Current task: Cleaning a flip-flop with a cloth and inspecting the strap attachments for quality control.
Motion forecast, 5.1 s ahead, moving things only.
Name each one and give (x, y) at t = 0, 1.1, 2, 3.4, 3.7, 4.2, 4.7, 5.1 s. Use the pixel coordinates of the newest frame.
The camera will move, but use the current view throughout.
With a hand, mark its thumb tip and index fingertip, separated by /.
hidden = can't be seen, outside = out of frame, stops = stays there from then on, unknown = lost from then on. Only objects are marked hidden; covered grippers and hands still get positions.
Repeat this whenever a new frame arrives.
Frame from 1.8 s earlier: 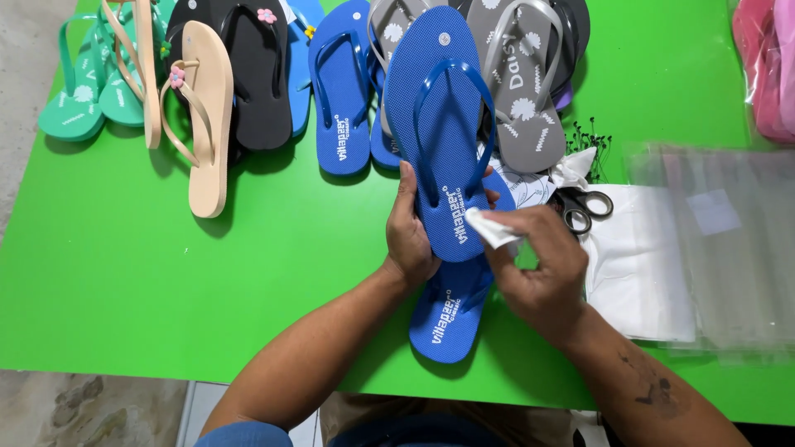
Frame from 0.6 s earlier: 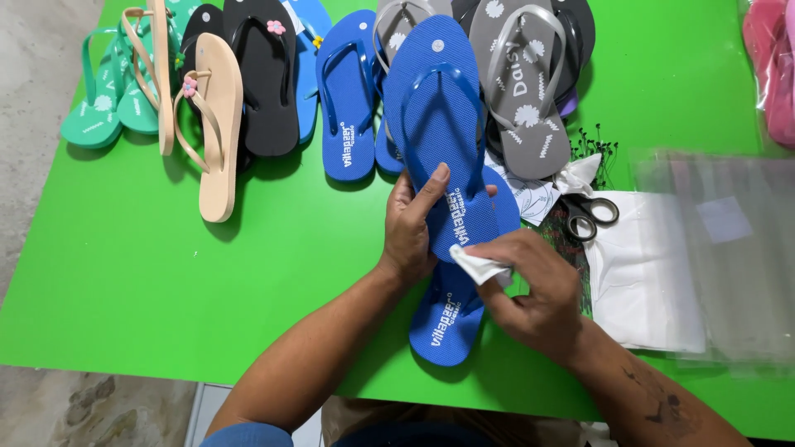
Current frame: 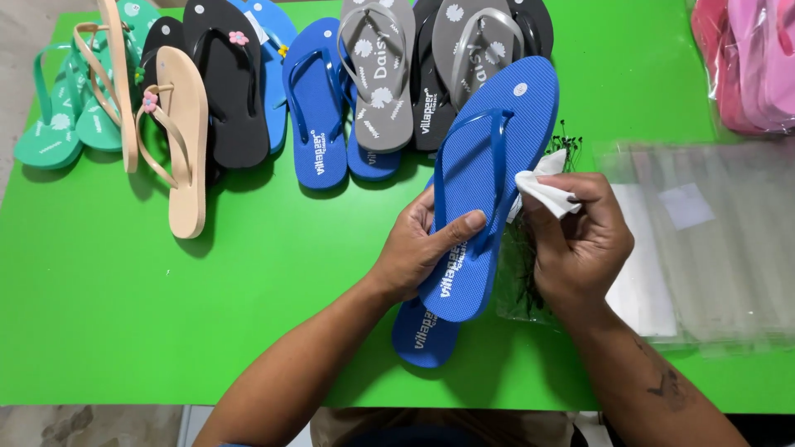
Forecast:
blue flip-flop: (487, 186) (470, 165) (460, 163) (479, 214) (472, 198) (464, 193) (476, 218) (470, 213)
small white cloth: (545, 192) (495, 247) (637, 72) (577, 86) (580, 85) (588, 78) (554, 103) (566, 100)
left hand: (489, 211)/(477, 200) (462, 194)/(450, 149) (448, 201)/(447, 190) (451, 242)/(475, 217) (452, 228)/(475, 192) (447, 205)/(470, 154) (485, 235)/(486, 158) (459, 200)/(476, 153)
right hand: (523, 190)/(537, 184) (482, 244)/(486, 234) (668, 41)/(687, 57) (582, 95)/(571, 74) (571, 88)/(578, 68) (576, 80)/(583, 60) (553, 102)/(547, 93) (552, 101)/(562, 85)

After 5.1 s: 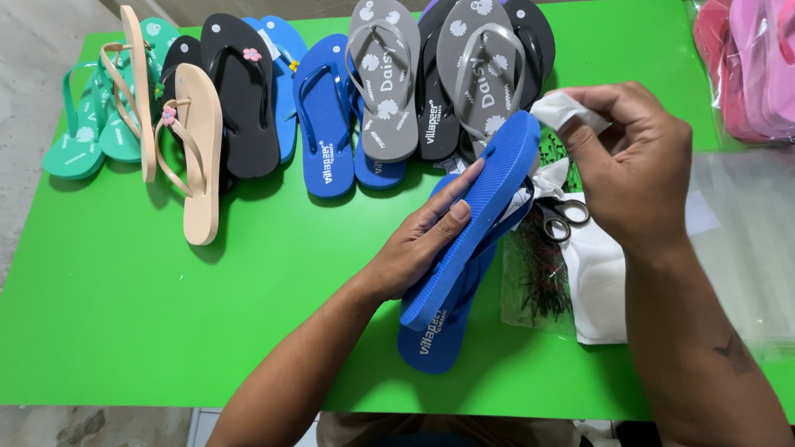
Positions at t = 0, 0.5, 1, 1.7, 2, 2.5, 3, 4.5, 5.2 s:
blue flip-flop: (473, 221) (467, 216) (457, 195) (453, 197) (448, 193) (427, 178) (378, 172) (355, 176) (363, 179)
small white cloth: (565, 112) (527, 146) (425, 275) (498, 172) (467, 206) (412, 285) (391, 291) (450, 254) (468, 232)
left hand: (463, 209)/(479, 163) (457, 200)/(471, 157) (437, 186)/(456, 144) (438, 187)/(450, 141) (431, 183)/(443, 137) (419, 196)/(417, 131) (376, 171)/(412, 158) (322, 191)/(379, 162) (339, 195)/(399, 169)
right hand: (552, 113)/(562, 98) (524, 146)/(523, 124) (440, 275)/(414, 257) (488, 175)/(498, 158) (454, 211)/(460, 193) (417, 287)/(404, 273) (406, 288)/(388, 286) (444, 254)/(456, 243) (465, 235)/(478, 225)

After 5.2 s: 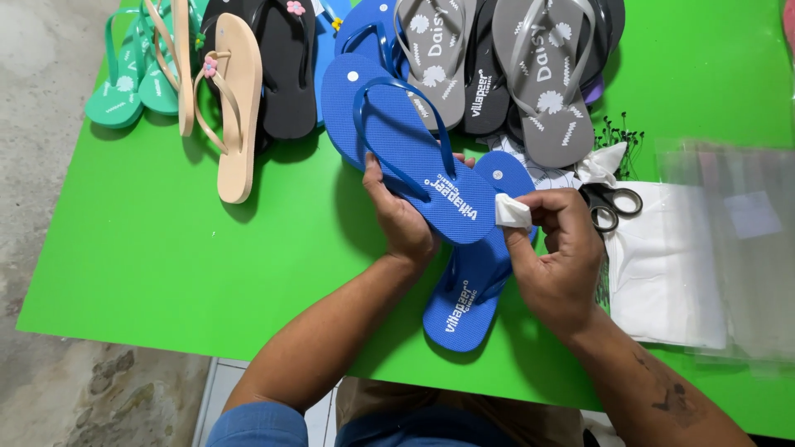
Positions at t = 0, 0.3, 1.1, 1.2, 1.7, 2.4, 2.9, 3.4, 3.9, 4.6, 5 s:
blue flip-flop: (405, 147) (400, 144) (466, 138) (467, 138) (457, 137) (451, 135) (413, 156) (409, 267) (405, 254) stops
blue flip-flop: (475, 261) (475, 261) (475, 261) (475, 261) (475, 261) (475, 261) (475, 261) (521, 273) (475, 264) (480, 259) (480, 259)
small white cloth: (512, 211) (497, 226) (500, 235) (505, 221) (495, 228) (490, 249) (508, 210) (540, 201) (515, 197) (519, 193) (551, 160)
left hand: (379, 161)/(443, 139) (372, 158)/(437, 135) (435, 131)/(483, 124) (436, 135)/(487, 131) (420, 132)/(472, 115) (441, 126)/(471, 132) (410, 142)/(396, 121) (396, 257)/(371, 216) (390, 248)/(357, 208) (475, 328)/(447, 288) (469, 323)/(441, 279)
right hand: (509, 213)/(523, 204) (494, 227)/(503, 217) (506, 232)/(497, 220) (514, 223)/(505, 210) (508, 230)/(496, 217) (498, 249)/(487, 238) (507, 227)/(506, 218) (538, 218)/(538, 205) (510, 208)/(516, 201) (511, 203)/(517, 195) (551, 174)/(595, 134)

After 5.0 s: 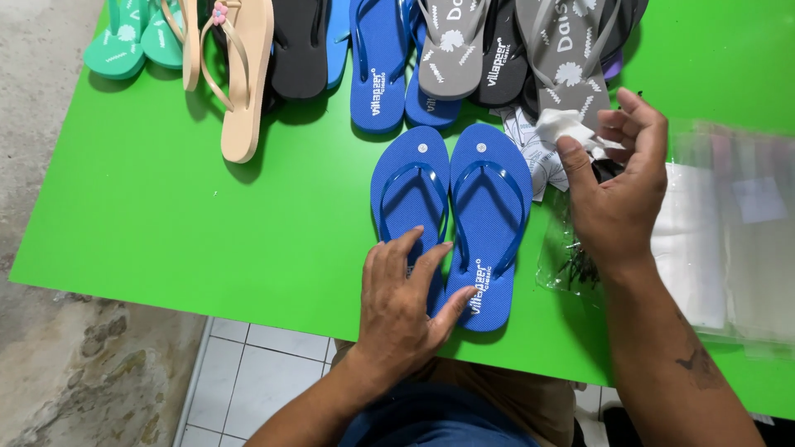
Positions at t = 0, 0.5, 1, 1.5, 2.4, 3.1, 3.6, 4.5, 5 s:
small white cloth: (563, 128) (558, 159) stops
thin black tag string: hidden hidden hidden hidden (658, 65) (770, 14) (689, 73) (680, 100) (693, 92)
left hand: (470, 289)/(444, 244) (426, 278)/(441, 151) (424, 284)/(452, 162) (457, 133)/(447, 75) (391, 93)/(392, 84) (392, 94)/(395, 85) stops
right hand: (563, 140)/(612, 100) (489, 288)/(473, 158) (488, 289)/(458, 168) (616, 91)/(643, 79) (654, 84)/(656, 85) (761, 23)/(773, 22) (699, 56)/(717, 52) (676, 90)/(693, 109) (740, 41)/(750, 53)

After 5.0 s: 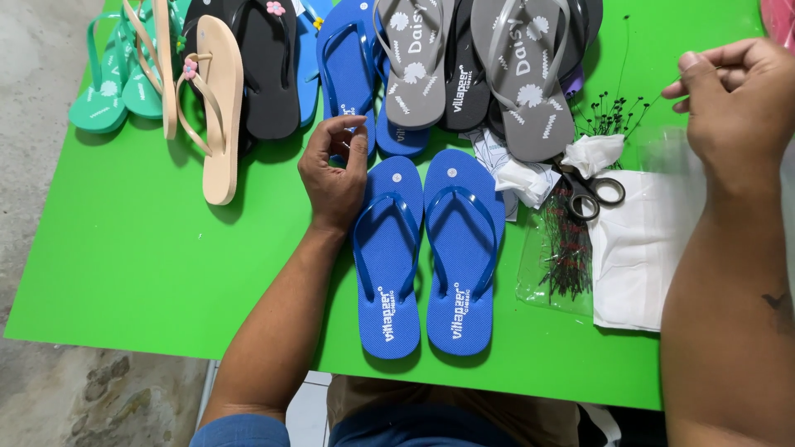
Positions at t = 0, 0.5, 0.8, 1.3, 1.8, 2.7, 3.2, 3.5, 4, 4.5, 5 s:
thin black tag string: (653, 102) (540, 142) (457, 171) (433, 179) (461, 186) (456, 217) (436, 221) (431, 228) (428, 221) (443, 203) (445, 196)
left hand: (362, 130)/(364, 122) (355, 129)/(356, 121) (403, 165)/(403, 148) (405, 165)/(403, 164) (397, 166)/(395, 179) (439, 206)/(425, 205) (405, 225)/(407, 211) (411, 234)/(412, 215) (401, 218)/(397, 217) (434, 198)/(436, 194) (429, 195)/(435, 187)

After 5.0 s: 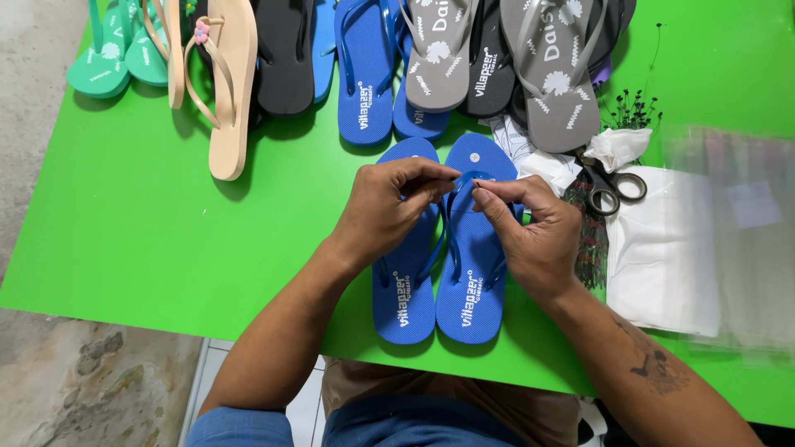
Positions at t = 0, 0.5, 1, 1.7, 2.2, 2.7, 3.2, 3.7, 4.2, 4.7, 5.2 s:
thin black tag string: (466, 184) (459, 191) (462, 197) (464, 200) (463, 196) (456, 203) (462, 202) (465, 192) stops
left hand: (449, 182)/(456, 174) (439, 180)/(441, 161) (443, 211)/(451, 177) (442, 222)/(456, 186) (439, 211)/(456, 182) (458, 191)/(465, 152) (460, 201)/(467, 152) (462, 192)/(456, 143) (462, 196)/(455, 147) (465, 199)/(458, 152) (467, 193)/(460, 154)
right hand: (477, 189)/(480, 181) (479, 191)/(482, 185) (478, 191)/(482, 186) (475, 192)/(480, 189) (478, 193)/(483, 188) (459, 207)/(465, 202) (471, 198)/(474, 194) stops

